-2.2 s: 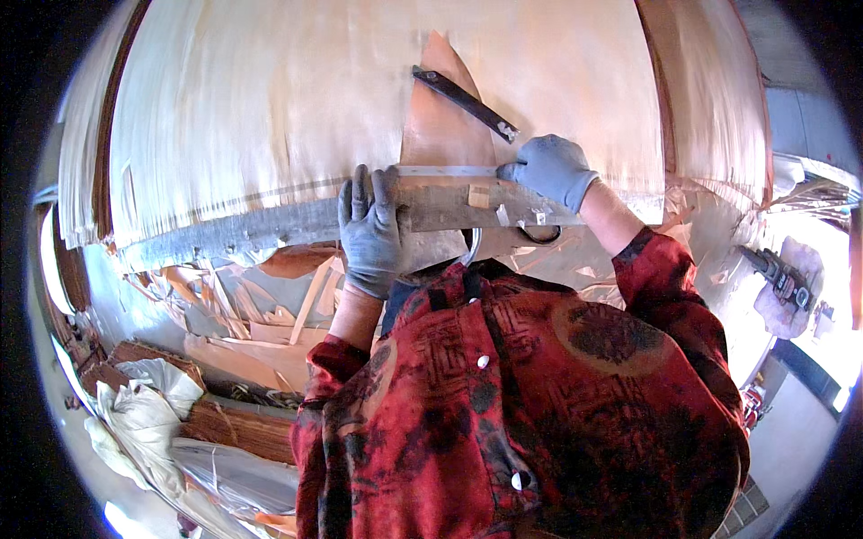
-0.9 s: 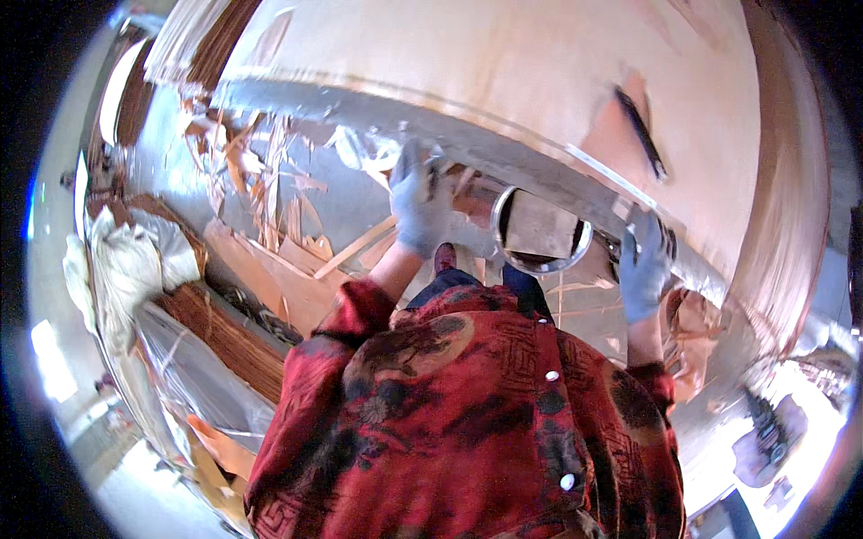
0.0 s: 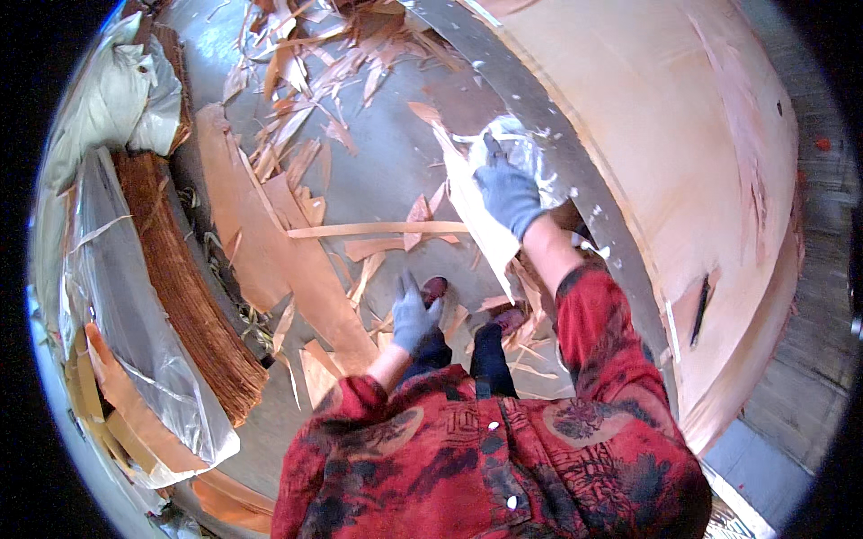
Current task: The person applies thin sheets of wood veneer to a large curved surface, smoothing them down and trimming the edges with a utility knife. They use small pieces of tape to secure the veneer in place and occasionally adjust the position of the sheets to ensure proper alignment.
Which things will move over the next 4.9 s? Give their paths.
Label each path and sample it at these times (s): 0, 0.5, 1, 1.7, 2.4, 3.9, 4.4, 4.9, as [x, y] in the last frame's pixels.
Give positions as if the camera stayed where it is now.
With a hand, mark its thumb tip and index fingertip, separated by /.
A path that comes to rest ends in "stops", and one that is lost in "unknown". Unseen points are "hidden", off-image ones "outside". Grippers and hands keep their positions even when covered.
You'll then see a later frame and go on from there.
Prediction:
long white perforated tape strip: hidden [495, 152] [670, 345] [651, 340] [660, 340] [581, 325] [451, 267] [653, 368]
left hand: [438, 297]/[401, 271] [422, 273]/[382, 234] [554, 309]/[563, 302] [589, 366]/[585, 360] [584, 368]/[584, 362] [551, 305]/[540, 303] [400, 239]/[392, 233] [663, 354]/[652, 365]
right hand: [486, 181]/[486, 171] [486, 210]/[469, 196] [732, 397]/[741, 385] [575, 344]/[573, 339] [599, 362]/[606, 358] [541, 339]/[567, 323] [546, 340]/[567, 321] [651, 382]/[664, 364]

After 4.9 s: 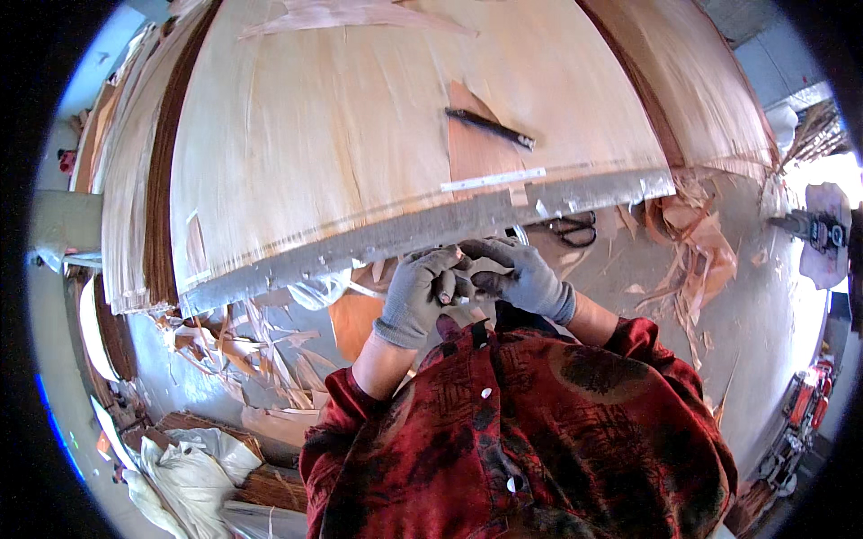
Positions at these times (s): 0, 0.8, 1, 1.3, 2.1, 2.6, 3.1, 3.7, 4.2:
long white perforated tape strip: [461, 269] [546, 109] [557, 111] [593, 117] [455, 92] [481, 97] [585, 124] stops
left hand: [452, 250]/[463, 264] [437, 93]/[461, 89] [430, 112]/[449, 108] [494, 126]/[510, 129] [456, 111]/[424, 82] [488, 110]/[473, 90] [478, 121]/[459, 93] [511, 160]/[489, 131] [518, 165]/[503, 123]
right hand: [475, 277]/[467, 249] [590, 128]/[586, 135] [658, 128]/[658, 125] [534, 145]/[521, 114] [456, 98]/[473, 100] [488, 95]/[497, 96] [503, 124]/[513, 129] [493, 124]/[517, 123] [515, 126]/[518, 128]

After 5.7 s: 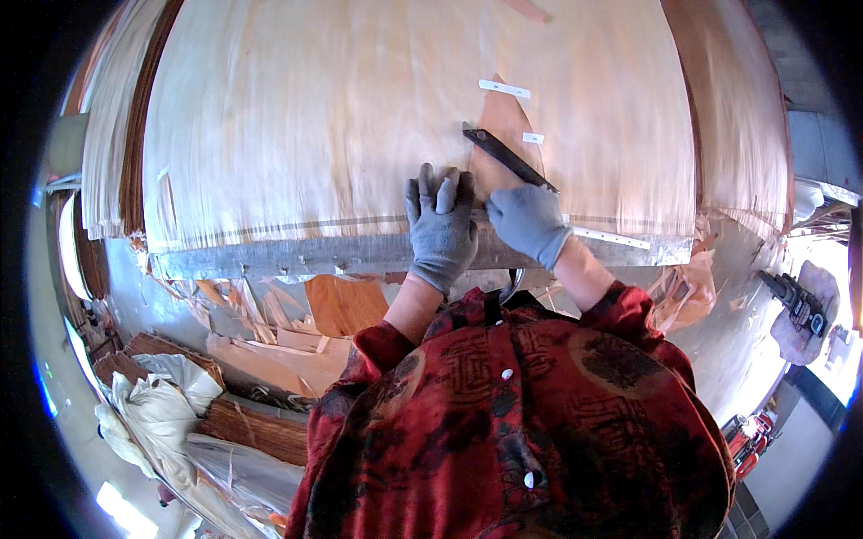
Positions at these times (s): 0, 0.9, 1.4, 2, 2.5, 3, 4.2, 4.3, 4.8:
black utility knife: [510, 158] [510, 158] [486, 142] [575, 327] [717, 287] [773, 242] outside outside hidden
long white perforated tape strip: [591, 233] [540, 228] [366, 300] [517, 383] [740, 310] [774, 250] outside outside hidden
left hand: [468, 219]/[470, 177] [477, 239]/[484, 221] [291, 351]/[283, 340] [493, 352]/[497, 343] [682, 290]/[682, 268] [618, 212]/[615, 179] [613, 8]/outside outside outside
right hand: [487, 204]/[501, 207] [505, 258]/[494, 235] [477, 174]/[484, 133] [519, 358]/[509, 337] [691, 298]/[683, 289] [761, 235]/[758, 236] outside outside unknown

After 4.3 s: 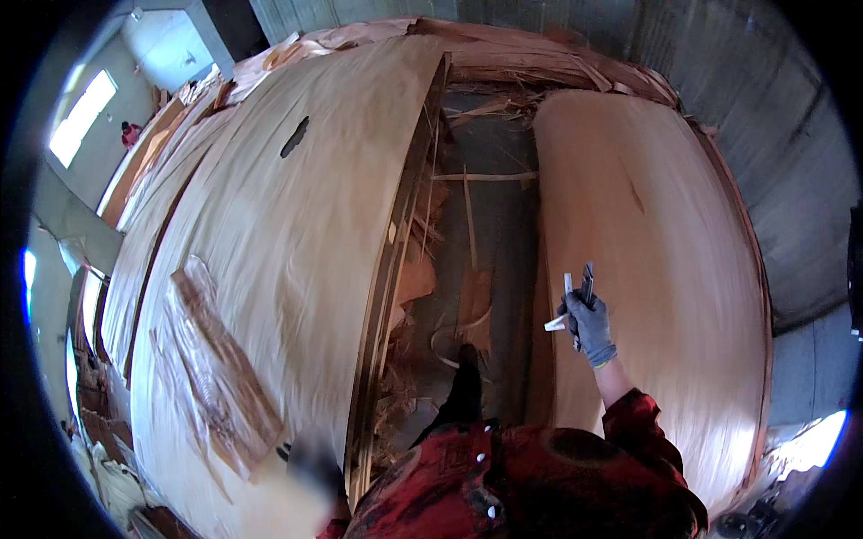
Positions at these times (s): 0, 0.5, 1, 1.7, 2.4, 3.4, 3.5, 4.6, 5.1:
black utility knife: [587, 291] [589, 175] [528, 79] [396, 56] [366, 76] [362, 121] [365, 118] [329, 89] [301, 127]
long white perforated tape strip: [558, 321] [558, 205] [511, 105] [415, 58] [371, 79] [389, 61] stops
reddish veneer offcut with a knot: [216, 371] [216, 371] [216, 371] [216, 371] [216, 371] [205, 362] [208, 367] [344, 180] [344, 161]
left hand: [317, 447]/[286, 439] [372, 212]/[344, 196] [387, 230]/[362, 215] [409, 228]/[376, 229] [414, 189]/[379, 188] [236, 383]/[221, 380] [240, 387]/[237, 391] [391, 199]/[386, 193] [411, 157]/[403, 150]
right hand: [571, 297]/[567, 303] [575, 178]/[573, 182] [521, 85]/[521, 90] [397, 62]/[401, 63] [371, 81]/[370, 74] [366, 122]/[357, 123] [370, 120]/[361, 121] [332, 96]/[328, 97] [311, 136]/[300, 131]

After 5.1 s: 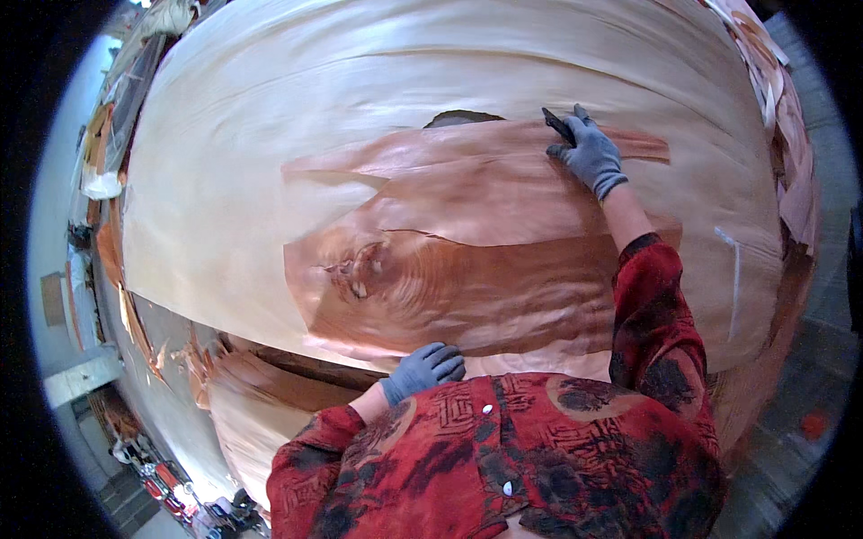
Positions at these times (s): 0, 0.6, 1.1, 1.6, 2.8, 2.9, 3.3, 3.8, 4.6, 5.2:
black utility knife: [560, 128] [557, 129] [561, 131] [563, 140] [537, 129] [545, 141] [545, 207] [523, 228] [670, 519] [638, 525]
reddish veneer offcut with a knot: [472, 249] [466, 231] [469, 223] [481, 238] [521, 205] [534, 214] [566, 285] [519, 300] [703, 456] [693, 479]
left hand: [451, 377]/[464, 367] [390, 163]/[366, 116] [396, 154]/[380, 102] [399, 171]/[411, 150] [408, 150]/[386, 107] [408, 148]/[389, 103] [399, 274]/[401, 268] [421, 317]/[424, 304] [467, 338]/[490, 328] [578, 297]/[579, 264]
right hand: [553, 147]/[566, 119] [553, 142]/[567, 127] [561, 141]/[570, 125] [562, 150]/[566, 130] [550, 142]/[551, 133] [556, 149]/[558, 141] [540, 238]/[555, 212] [535, 234]/[535, 220] [681, 506]/[673, 505] [646, 514]/[633, 518]

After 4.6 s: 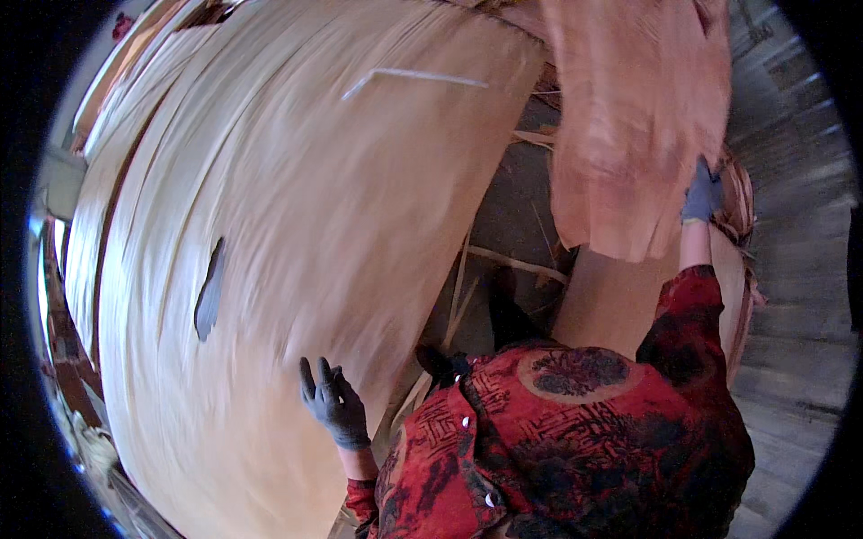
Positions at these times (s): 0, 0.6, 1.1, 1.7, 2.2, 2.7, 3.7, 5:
black utility knife: [715, 172] [722, 211] [695, 131] [672, 47] hidden hidden outside [225, 61]
reddish veneer offcut with a knot: [634, 115] [678, 140] [659, 89] [625, 43] [614, 22] hidden hidden hidden
left hand: [335, 375]/[321, 355] [384, 239]/[344, 232] [389, 284]/[344, 268] [476, 110]/[452, 87] outside outside outside [363, 34]/[351, 41]
right hand: [700, 155]/[697, 165] [712, 199]/[713, 215] [687, 126]/[696, 136] [667, 48]/[676, 51] outside outside outside [221, 60]/[219, 63]

